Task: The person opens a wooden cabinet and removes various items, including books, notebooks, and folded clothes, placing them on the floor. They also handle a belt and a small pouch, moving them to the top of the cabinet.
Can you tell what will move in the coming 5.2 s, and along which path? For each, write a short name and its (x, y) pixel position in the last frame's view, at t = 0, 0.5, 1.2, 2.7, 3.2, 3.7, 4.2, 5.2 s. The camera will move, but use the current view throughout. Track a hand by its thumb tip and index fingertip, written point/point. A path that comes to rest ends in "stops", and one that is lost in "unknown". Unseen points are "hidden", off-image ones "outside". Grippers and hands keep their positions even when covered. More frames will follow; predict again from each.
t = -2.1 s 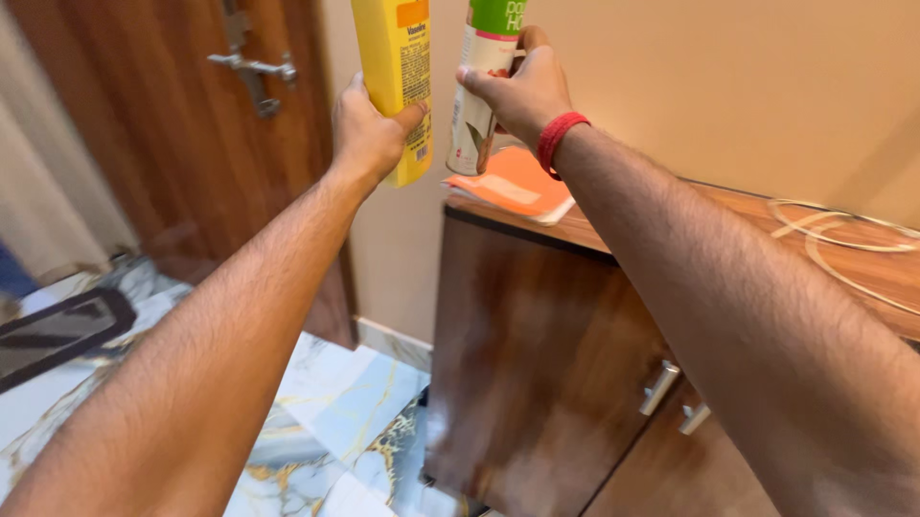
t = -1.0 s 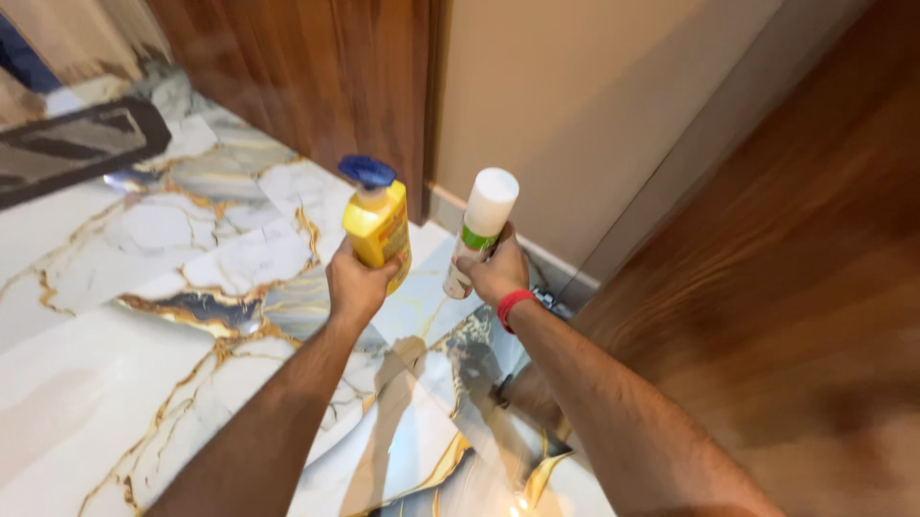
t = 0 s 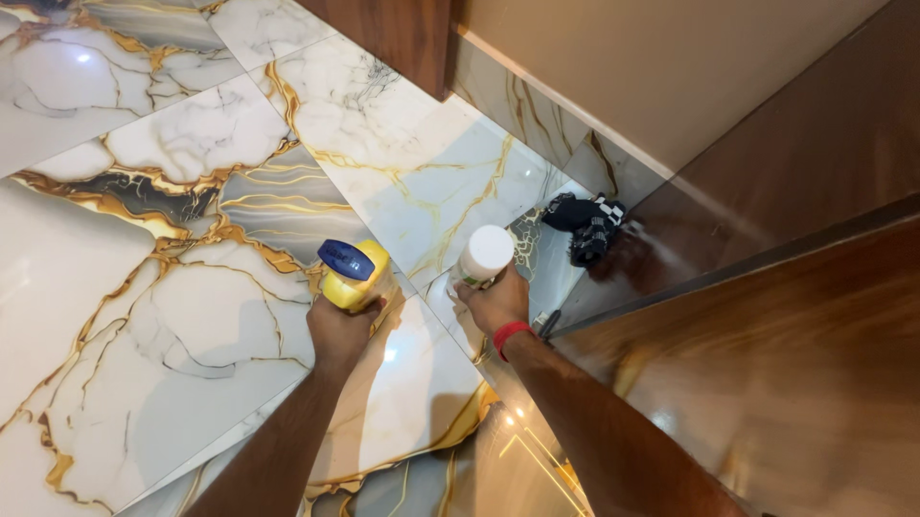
yellow lotion pump bottle: (354, 276) (347, 292) (330, 316) stops
white and green spray can: (483, 257) (465, 266) (437, 299) stops
left hand: (383, 302)/(363, 290) (375, 322)/(354, 303) (347, 217)/(190, 91) unknown
right hand: (456, 285)/(480, 259) (441, 298)/(467, 265) (587, 307)/(718, 159) unknown

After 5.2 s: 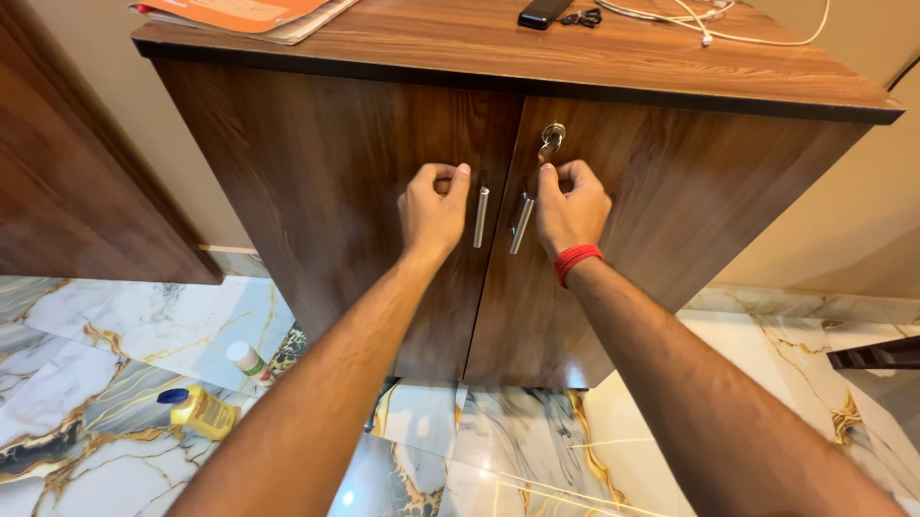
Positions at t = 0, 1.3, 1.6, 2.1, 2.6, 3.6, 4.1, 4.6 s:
wooden cabinet door without lock: (352, 215) (311, 262) (257, 296) (167, 296) (137, 274) (157, 270) (116, 256) (116, 256)
wooden cabinet door with lock: (661, 230) (652, 307) (653, 363) (771, 369) (820, 377) (826, 370) (779, 296) (779, 296)
left hand: (463, 166)/(456, 175) (319, 328)/(336, 335) (136, 364)/(184, 393) outside outside outside outside (179, 244)/(173, 231)
right hand: (548, 162)/(550, 183) (608, 307)/(581, 348) (695, 371)/(675, 416) outside/(911, 415) outside outside unknown

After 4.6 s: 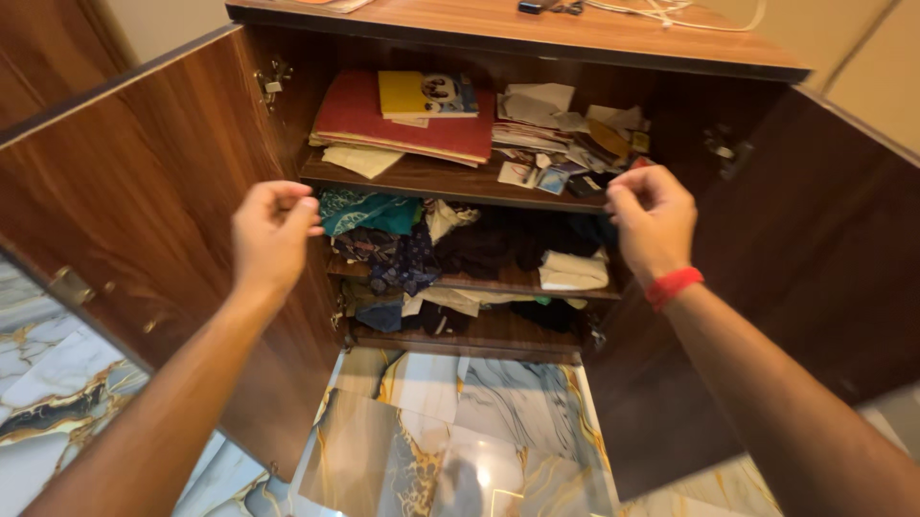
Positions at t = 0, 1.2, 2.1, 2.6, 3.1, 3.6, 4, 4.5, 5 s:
slim black case: (535, 6) (535, 6) (535, 6) (535, 6) (535, 6) (535, 6) (535, 6) outside outside
yellow and blue book: (428, 95) (421, 81) (420, 105) (382, 44) outside outside outside outside outside
left hand: (310, 199)/(304, 189) (392, 81)/(373, 95) (378, 103)/(379, 116) (309, 37)/(320, 65) outside outside outside outside outside
right hand: (618, 186)/(619, 186) (454, 91)/(473, 99) (464, 111)/(468, 128) (456, 63)/(459, 84) outside outside outside outside outside

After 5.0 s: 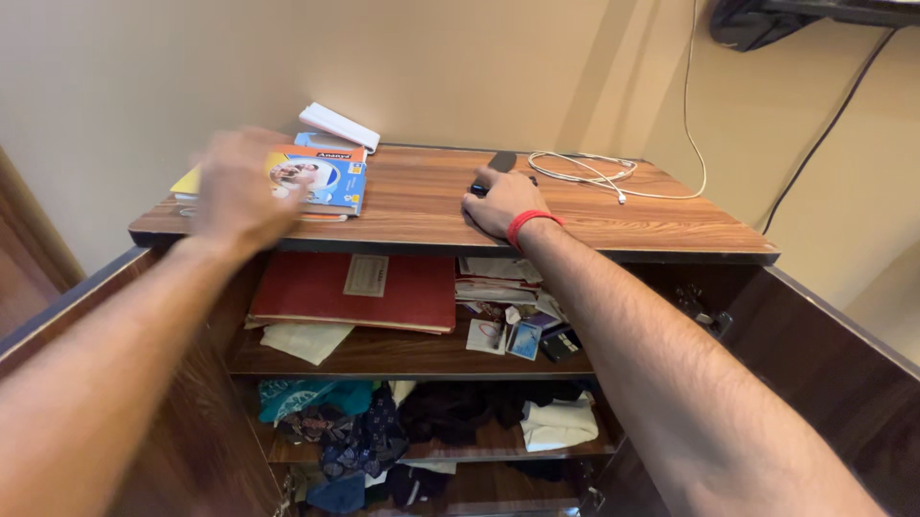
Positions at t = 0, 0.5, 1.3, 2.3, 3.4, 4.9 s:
slim black case: (497, 167) (465, 163) (455, 152) (464, 160) stops
left hand: (310, 178)/(278, 145) (367, 213)/(354, 174) (372, 214)/(360, 173) (389, 222)/(373, 199) (398, 225)/(382, 205) (291, 309)/(287, 315)
right hand: (471, 194)/(481, 179) (490, 183)/(484, 178) (479, 169)/(478, 151) (495, 199)/(505, 178) (602, 180)/(589, 171) (443, 307)/(442, 307)

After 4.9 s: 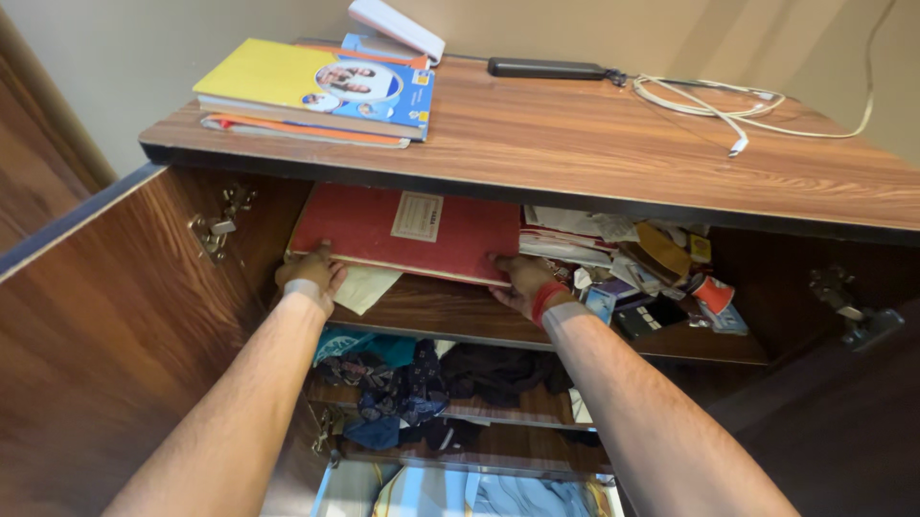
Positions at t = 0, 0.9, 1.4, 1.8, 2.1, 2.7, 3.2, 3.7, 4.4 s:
large red notebook: (407, 234) (415, 234) (432, 454) (319, 133) (343, 54) (358, 94) hidden hidden hidden
left hand: (328, 242)/(324, 248) (326, 235)/(323, 238) (225, 446)/(228, 405) outside (174, 28)/(172, 25) (210, 69)/(215, 91) (286, 315)/(279, 296) (348, 430)/(354, 426) (519, 355)/(487, 330)
right hand: (496, 257)/(494, 256) (532, 241)/(526, 234) (679, 463)/(640, 433) (754, 197)/(681, 195) (533, 73)/(537, 107) (536, 132)/(549, 148) (567, 342)/(564, 335) (596, 496)/(595, 488) (615, 370)/(662, 361)

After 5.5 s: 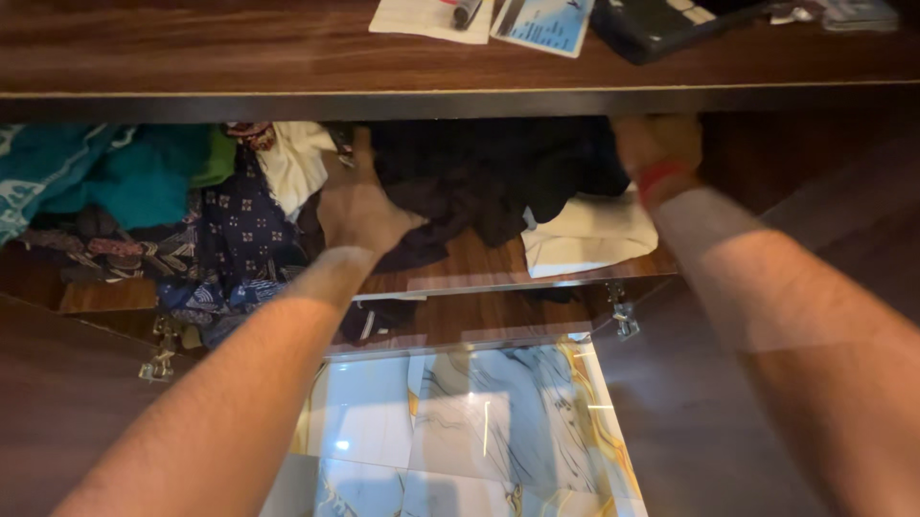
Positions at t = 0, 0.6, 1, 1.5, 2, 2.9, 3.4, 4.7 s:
folded blue garment: (611, 155) (600, 158) (631, 187) (615, 174) (703, 221) (480, 483) (489, 443) (476, 444)
left hand: (425, 222)/(365, 129) (409, 215)/(368, 158) (408, 260)/(367, 168) (430, 271)/(372, 188) (409, 271)/(378, 192) (420, 466)/(426, 422) (443, 455)/(447, 426) (427, 64)/(370, 28)
right hand: (610, 96)/(654, 83) (597, 154)/(614, 137) (628, 174)/(678, 150) (608, 146)/(647, 117) (689, 191)/(678, 177) (533, 451)/(529, 431) (526, 431)/(526, 420) (561, 21)/(525, 18)

